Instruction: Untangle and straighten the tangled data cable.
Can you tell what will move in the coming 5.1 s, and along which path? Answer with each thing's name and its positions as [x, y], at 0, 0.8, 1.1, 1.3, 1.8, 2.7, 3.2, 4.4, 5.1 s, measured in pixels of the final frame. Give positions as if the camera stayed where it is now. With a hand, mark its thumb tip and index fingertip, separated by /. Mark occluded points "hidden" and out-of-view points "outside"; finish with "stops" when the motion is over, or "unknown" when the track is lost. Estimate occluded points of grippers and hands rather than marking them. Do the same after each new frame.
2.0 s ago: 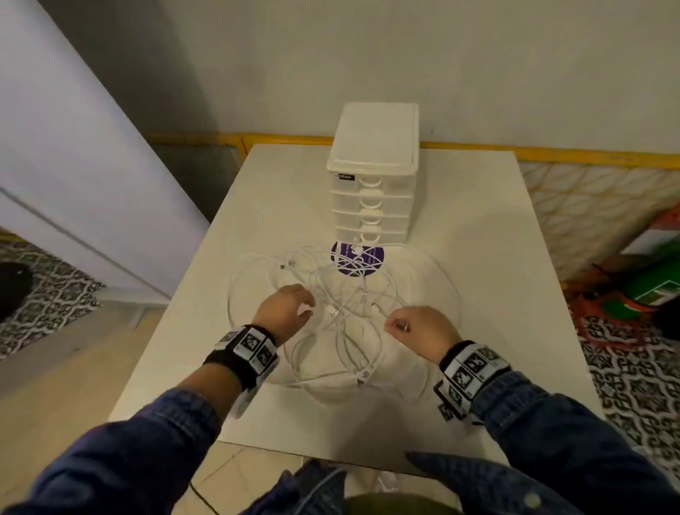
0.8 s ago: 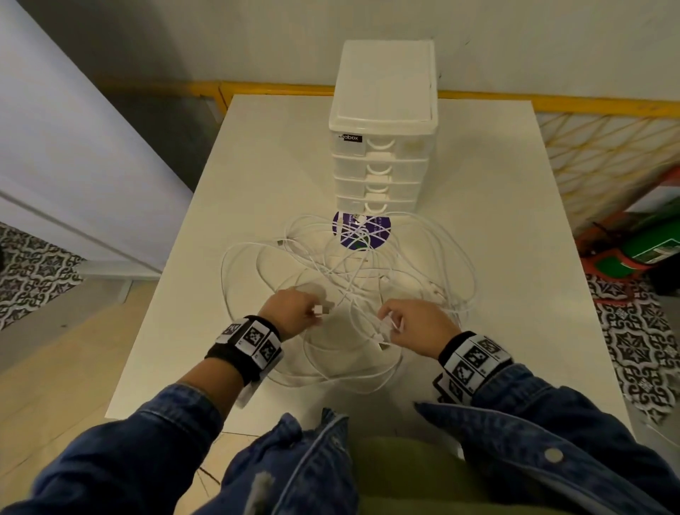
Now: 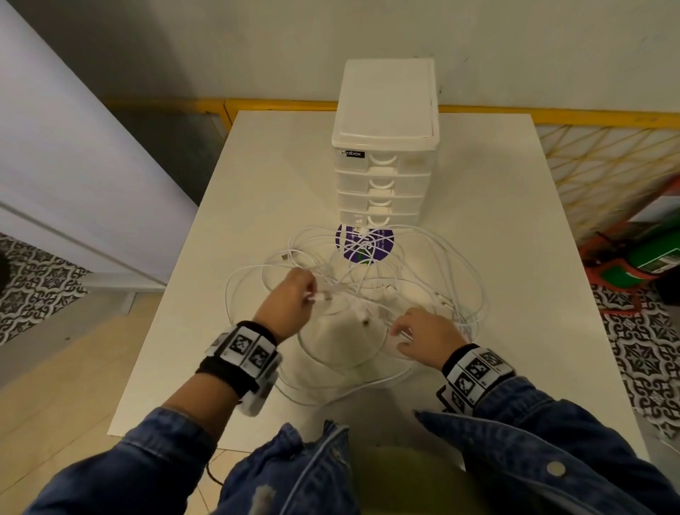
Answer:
white data cable bundle: [356, 299] [322, 286] [313, 289] [321, 285] [350, 293] [381, 302] [376, 306] [378, 311] [358, 310]
left hand: [309, 299]/[315, 293] [251, 253]/[264, 260] [254, 241]/[251, 261] [251, 241]/[258, 253] [287, 223]/[295, 230] [331, 244]/[336, 249] [339, 277]/[329, 264] [311, 285]/[304, 287] [302, 273]/[296, 274]
right hand: [396, 346]/[391, 336] [335, 238]/[329, 241] [312, 257]/[314, 251] [328, 238]/[326, 239] [397, 163]/[385, 163] [435, 292]/[431, 291] [392, 330]/[396, 329] [456, 286]/[454, 271] [383, 243]/[368, 242]

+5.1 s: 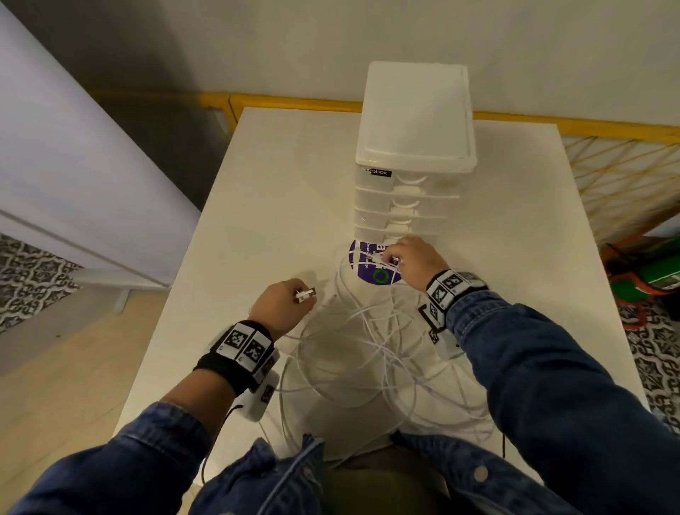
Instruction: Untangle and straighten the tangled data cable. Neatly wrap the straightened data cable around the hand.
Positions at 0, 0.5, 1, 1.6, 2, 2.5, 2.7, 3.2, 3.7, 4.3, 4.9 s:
white data cable bundle: [374, 338] [371, 337] [394, 339] [428, 361] [464, 397] [440, 359] [437, 347] [419, 336] [442, 332] [404, 265] [384, 291]
left hand: [314, 296]/[307, 296] [311, 259]/[310, 278] [383, 215]/[382, 206] [440, 181]/[454, 204] [495, 231]/[529, 270] [381, 99]/[434, 160] [322, 150]/[348, 181] [315, 215]/[312, 202] [420, 239]/[400, 290] [319, 95]/[356, 130] [269, 69]/[287, 116]
right hand: [402, 264]/[384, 262] [392, 266]/[399, 266] [415, 225]/[420, 224] [474, 208]/[480, 160] [480, 252]/[518, 195] [427, 291]/[418, 288] [455, 253]/[428, 253] [424, 246]/[420, 255] [448, 225]/[440, 209] [390, 269]/[391, 278] [444, 294]/[455, 241]

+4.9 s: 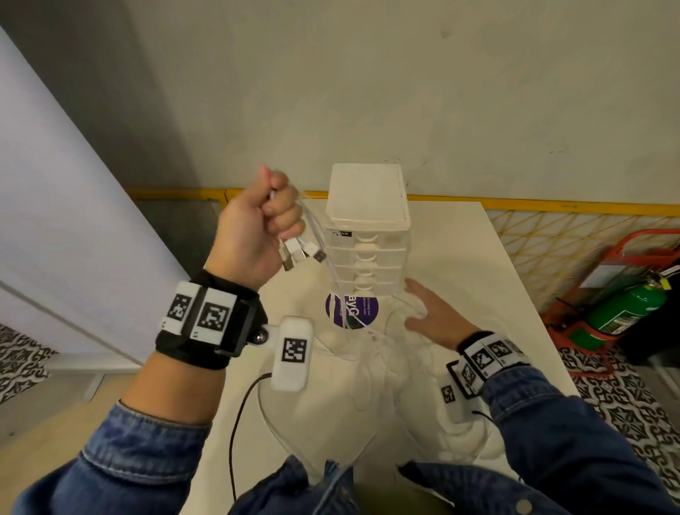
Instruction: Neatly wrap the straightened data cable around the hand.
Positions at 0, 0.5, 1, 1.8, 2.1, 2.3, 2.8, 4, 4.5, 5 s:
white data cable bundle: [340, 292] [349, 271] [325, 283] [345, 236] [307, 240] [285, 195] [363, 299] [346, 272] [359, 266] [326, 215]
left hand: [267, 167]/[278, 187] [307, 154]/[320, 172] [307, 206]/[311, 229] [299, 163]/[321, 170] [254, 150]/[279, 145] [305, 185]/[314, 185] [366, 306]/[346, 314] [306, 240]/[290, 264] [358, 238]/[336, 260] [314, 192]/[299, 215]
right hand: [399, 321]/[403, 281] [339, 283]/[335, 292] [361, 301]/[344, 304] [361, 313]/[369, 321] [348, 335]/[353, 335] [335, 332]/[338, 335] [398, 277]/[395, 276] [404, 301]/[406, 300] [365, 293]/[363, 276] [424, 282]/[435, 260]

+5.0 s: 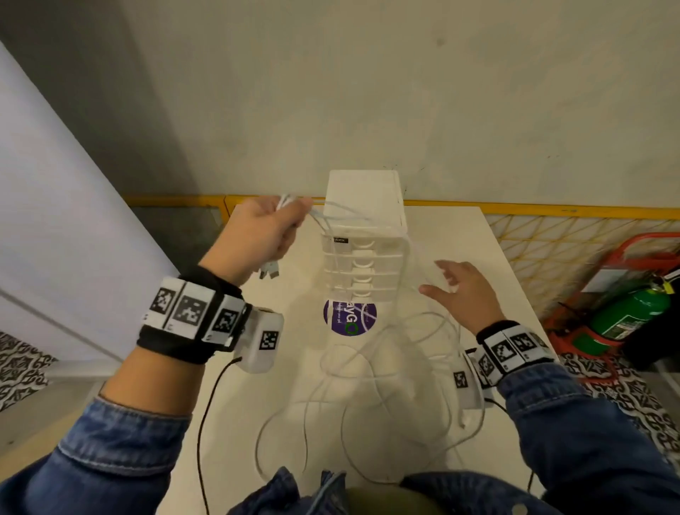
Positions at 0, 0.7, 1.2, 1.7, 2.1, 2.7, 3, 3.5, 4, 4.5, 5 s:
white data cable bundle: [319, 223] [374, 287] [337, 249] [310, 230] [258, 200] [356, 295] [339, 316] [338, 278] [286, 251] [325, 262] [321, 256]
left hand: [307, 200]/[291, 223] [384, 275]/[363, 321] [330, 233]/[324, 265] [275, 168]/[293, 184] [277, 176]/[299, 195] [372, 266]/[367, 300] [368, 271]/[346, 307] [338, 230]/[325, 272] [235, 186]/[257, 220] [306, 202]/[311, 251] [275, 180]/[298, 231]
right hand: [420, 288]/[432, 266] [373, 251]/[365, 251] [408, 245]/[401, 247] [365, 286]/[357, 296] [342, 296]/[336, 313] [362, 270]/[355, 244] [360, 269]/[355, 282] [361, 293]/[364, 309] [347, 343]/[347, 342] [361, 264]/[424, 206] [339, 290]/[337, 301]

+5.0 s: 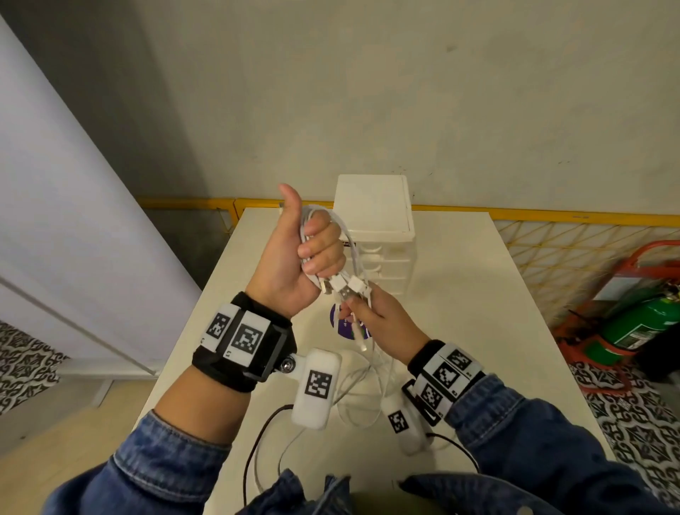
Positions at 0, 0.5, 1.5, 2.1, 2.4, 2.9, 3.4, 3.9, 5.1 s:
white data cable bundle: [329, 260] [288, 250] [343, 312] [363, 299] [363, 299] [349, 308] [302, 263] [304, 251] [318, 273]
left hand: [285, 185]/[308, 235] [273, 200]/[300, 237] [370, 288]/[364, 328] [397, 310]/[372, 316] [395, 282]/[365, 306] [375, 271]/[356, 293] [256, 211]/[278, 230] [336, 245]/[334, 281] [317, 225]/[323, 244]
right hand: [346, 294]/[344, 304] [336, 317]/[322, 316] [348, 309]/[342, 269] [357, 284]/[361, 278] [376, 275]/[358, 264] [404, 263]/[393, 270] [384, 313]/[372, 311] [340, 321]/[326, 313] [411, 269]/[401, 250]

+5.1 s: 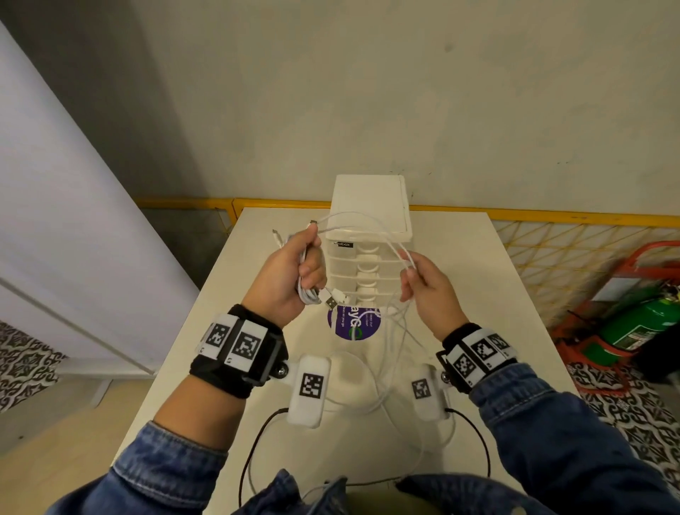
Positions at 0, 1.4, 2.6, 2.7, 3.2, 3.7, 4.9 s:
white data cable bundle: [313, 274] [351, 294] [314, 263] [310, 255] [283, 245] [342, 302] [315, 273]
left hand: [313, 225]/[319, 245] [376, 285]/[363, 311] [291, 206]/[310, 233] [268, 196]/[296, 221] [318, 233]/[320, 260] [378, 309]/[348, 327] [371, 314]/[355, 288]
right hand: [408, 270]/[397, 251] [364, 283]/[373, 244] [374, 317]/[382, 340] [371, 320]/[369, 331] [335, 347]/[317, 334] [371, 293]/[375, 290] [365, 302]/[360, 301]

